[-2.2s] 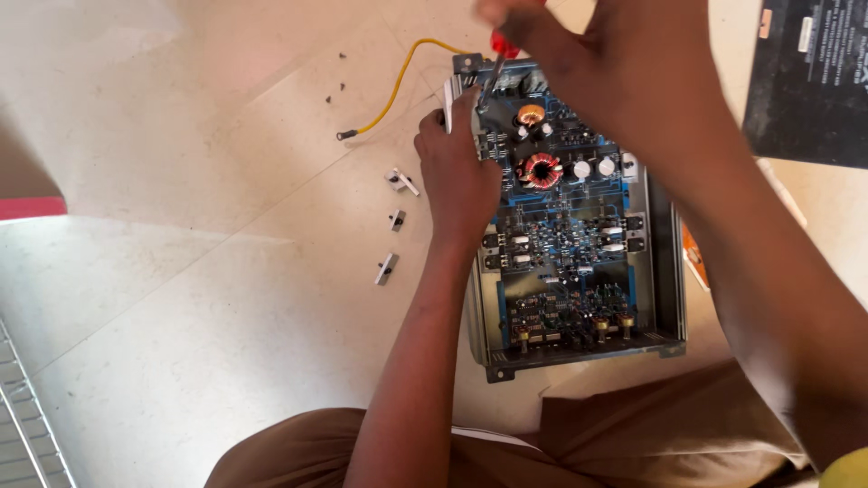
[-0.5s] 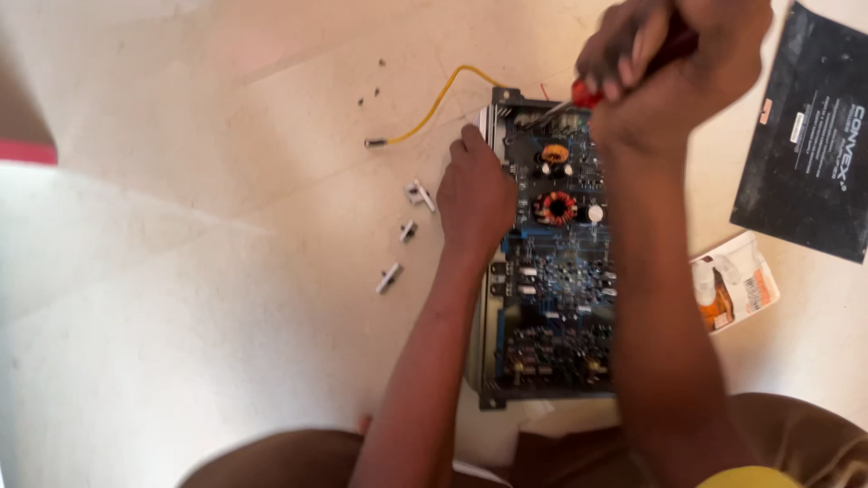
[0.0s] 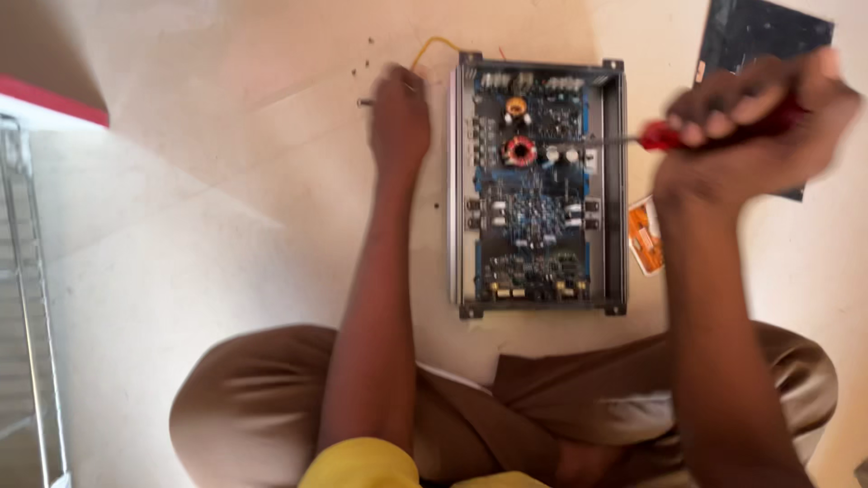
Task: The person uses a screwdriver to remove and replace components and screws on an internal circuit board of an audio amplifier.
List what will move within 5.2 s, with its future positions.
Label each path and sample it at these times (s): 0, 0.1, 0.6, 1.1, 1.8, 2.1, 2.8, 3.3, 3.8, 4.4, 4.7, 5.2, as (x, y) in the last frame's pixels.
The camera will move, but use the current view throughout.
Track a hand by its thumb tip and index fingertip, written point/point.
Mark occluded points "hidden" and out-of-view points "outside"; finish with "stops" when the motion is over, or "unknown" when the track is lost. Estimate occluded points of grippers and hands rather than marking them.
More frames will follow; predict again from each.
red-handled screwdriver: (659, 136) (704, 187) (759, 248) (732, 241) (784, 231) (773, 228) (765, 231) (770, 227) (756, 222) (726, 220) (790, 223) (770, 221)
small metal clamp with screw: (395, 137) (393, 135) (387, 124) (420, 122) (603, 209) (606, 206) (605, 210) (603, 210) (601, 213) (589, 228) (594, 198) (599, 202)
left hand: (423, 85)/(413, 93) (395, 94)/(393, 99) (394, 137)/(373, 121) (409, 129)/(406, 123) (598, 227)/(592, 207) (602, 221)/(592, 202) (603, 220)/(599, 205) (600, 223)/(593, 209) (598, 226)/(594, 212) (585, 246)/(588, 225) (588, 213)/(589, 191) (602, 215)/(596, 188)
right hand: (825, 94)/(752, 145) (848, 151)/(796, 200) (832, 232)/(815, 266) (862, 221)/(837, 258) outside outside/(865, 236) outside/(863, 231) outside outside/(860, 218) outside/(839, 227) outside outside

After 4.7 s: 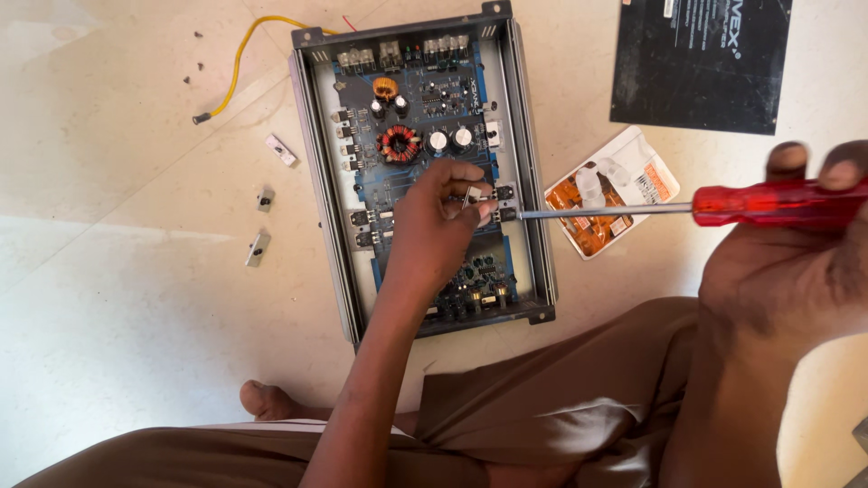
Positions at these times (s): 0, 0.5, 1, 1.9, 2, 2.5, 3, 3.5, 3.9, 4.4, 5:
red-handled screwdriver: (709, 206) (686, 204) (684, 206) (666, 198) (661, 183) (626, 172) (464, 50) (428, 45) (413, 62) (362, 99) outside
small metal clamp with screw: (476, 195) (484, 199) (486, 195) (477, 191) (474, 185) (416, 159) (355, 131) (342, 113) (338, 113) (343, 118) hidden
left hand: (482, 208)/(479, 179) (499, 207)/(488, 174) (508, 204)/(490, 172) (497, 202)/(483, 172) (488, 206)/(481, 169) (433, 210)/(437, 183) (370, 150)/(349, 122) (364, 126)/(342, 105) (361, 132)/(341, 106) (356, 140)/(328, 87) (335, 119)/(325, 110)
right hand: outside/(829, 206) (850, 205)/(811, 211) (841, 208)/(803, 210) (827, 195)/(800, 192) (802, 179)/(789, 169) (705, 153)/(717, 135) (530, 28)/outside (469, 30)/outside (458, 46)/outside (398, 82)/(435, 43) outside

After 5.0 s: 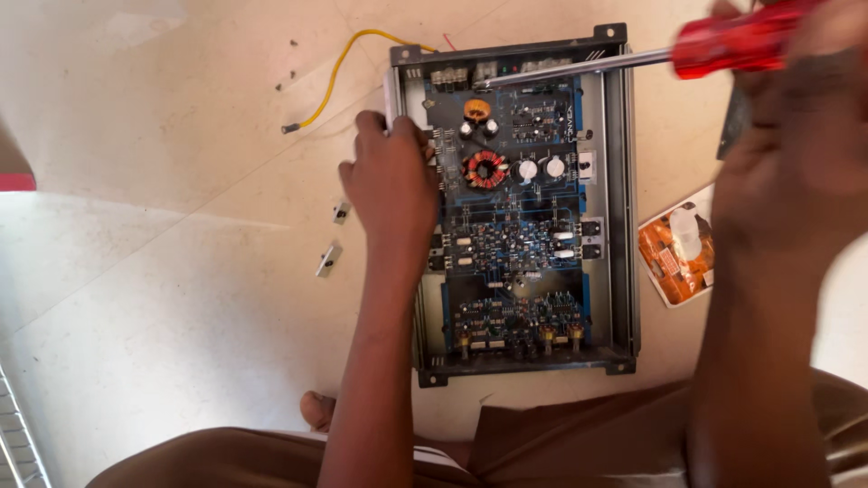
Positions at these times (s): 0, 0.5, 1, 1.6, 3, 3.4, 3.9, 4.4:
red-handled screwdriver: (692, 50) (743, 42) (732, 44) (721, 48) hidden hidden (695, 89) (706, 78)
small metal clamp with screw: hidden hidden (419, 150) hidden (387, 151) (399, 150) (403, 158) (400, 157)
left hand: (422, 154)/(414, 145) (409, 141)/(402, 141) (405, 150)/(403, 143) (398, 155)/(398, 135) (400, 168)/(386, 133) (412, 170)/(395, 138) (406, 172)/(394, 143) (405, 174)/(394, 145)
right hand: (797, 36)/(837, 9) (828, 61)/(829, 70) (828, 57)/(805, 91) (840, 56)/(789, 118) (828, 119)/(796, 168) (811, 124)/(789, 168) (808, 122)/(793, 161) (806, 120)/(801, 152)

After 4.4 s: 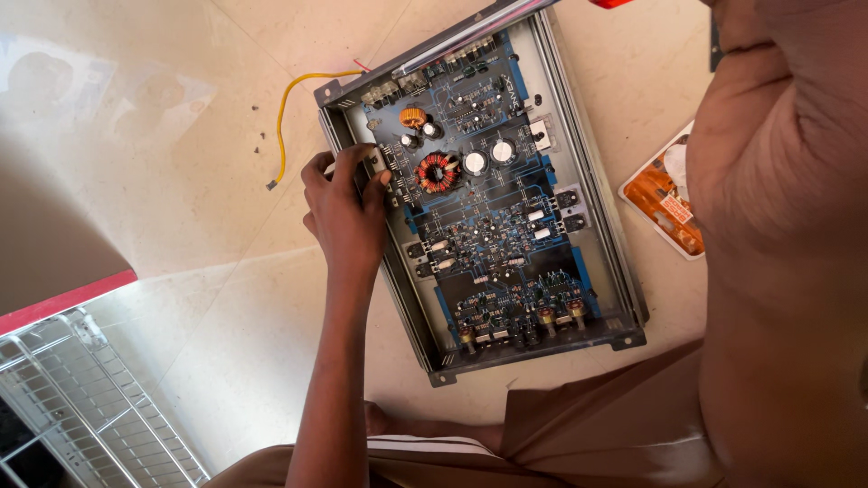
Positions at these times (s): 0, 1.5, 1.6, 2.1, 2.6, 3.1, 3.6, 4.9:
red-handled screwdriver: (604, 3) (320, 125) (323, 140) (380, 124) (347, 145) (291, 160) (246, 195) (235, 213)
small metal clamp with screw: (376, 160) hidden hidden hidden hidden (388, 151) (401, 158) (399, 156)
left hand: (385, 176)/(366, 151) (370, 185)/(372, 136) (371, 184)/(372, 136) (381, 181)/(387, 138) (385, 183)/(388, 137) (387, 189)/(373, 136) (403, 176)/(383, 143) (400, 181)/(379, 140)
right hand: (753, 18)/(764, 62) (331, 76)/(348, 107) (336, 98)/(352, 119) (404, 119)/(399, 119) (393, 141)/(358, 76) (313, 140)/(272, 113) (267, 177)/(213, 159) (263, 205)/(209, 164)

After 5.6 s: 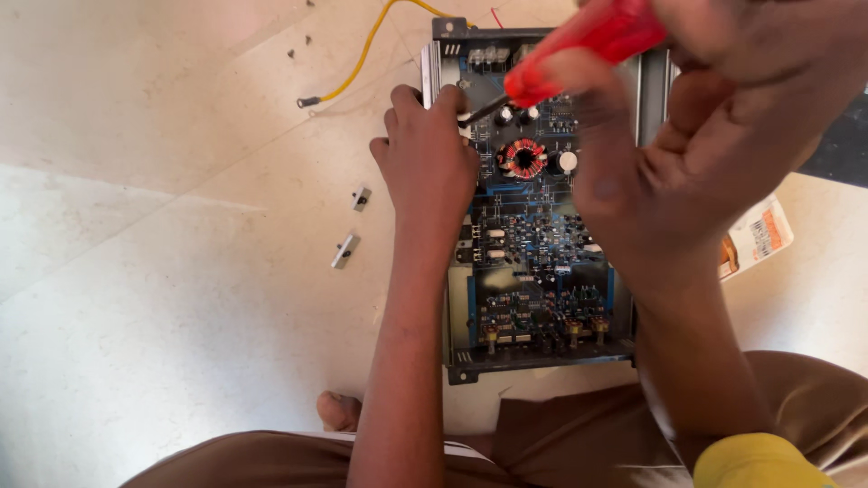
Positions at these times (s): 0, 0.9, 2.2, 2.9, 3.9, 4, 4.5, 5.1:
red-handled screwdriver: (525, 85) (505, 87) (506, 91) (473, 96) (485, 99) (487, 97) (491, 89) (487, 81)
right hand: (566, 82)/(598, 37) (540, 97)/(555, 78) (540, 108)/(576, 50) (509, 112)/(540, 56) (519, 93)/(562, 29) (520, 92)/(563, 31) (530, 76)/(582, 11) (533, 75)/outside

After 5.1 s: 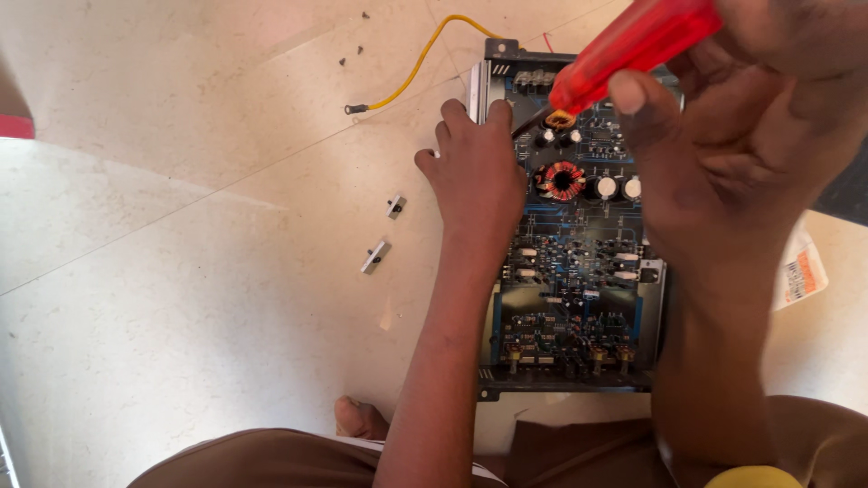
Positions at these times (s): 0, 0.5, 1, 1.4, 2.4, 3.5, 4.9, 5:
red-handled screwdriver: (571, 92) (583, 90) (578, 101) (563, 114) (577, 119) (857, 287) (848, 271) (847, 268)
small metal clamp with screw: (396, 207) (396, 207) (396, 207) (396, 207) (396, 207) hidden (662, 222) (661, 221)
left hand: (502, 168)/(498, 122) (499, 165)/(497, 120) (497, 166)/(502, 95) (519, 168)/(459, 103) (517, 147)/(459, 120) (524, 160)/(513, 158) (660, 229)/(635, 213) (660, 228)/(634, 212)
right hand: (617, 90)/(698, 21) (632, 82)/(724, 8) (646, 41)/(689, 10) (739, 57)/(701, 115) outside/(662, 64) outside outside outside

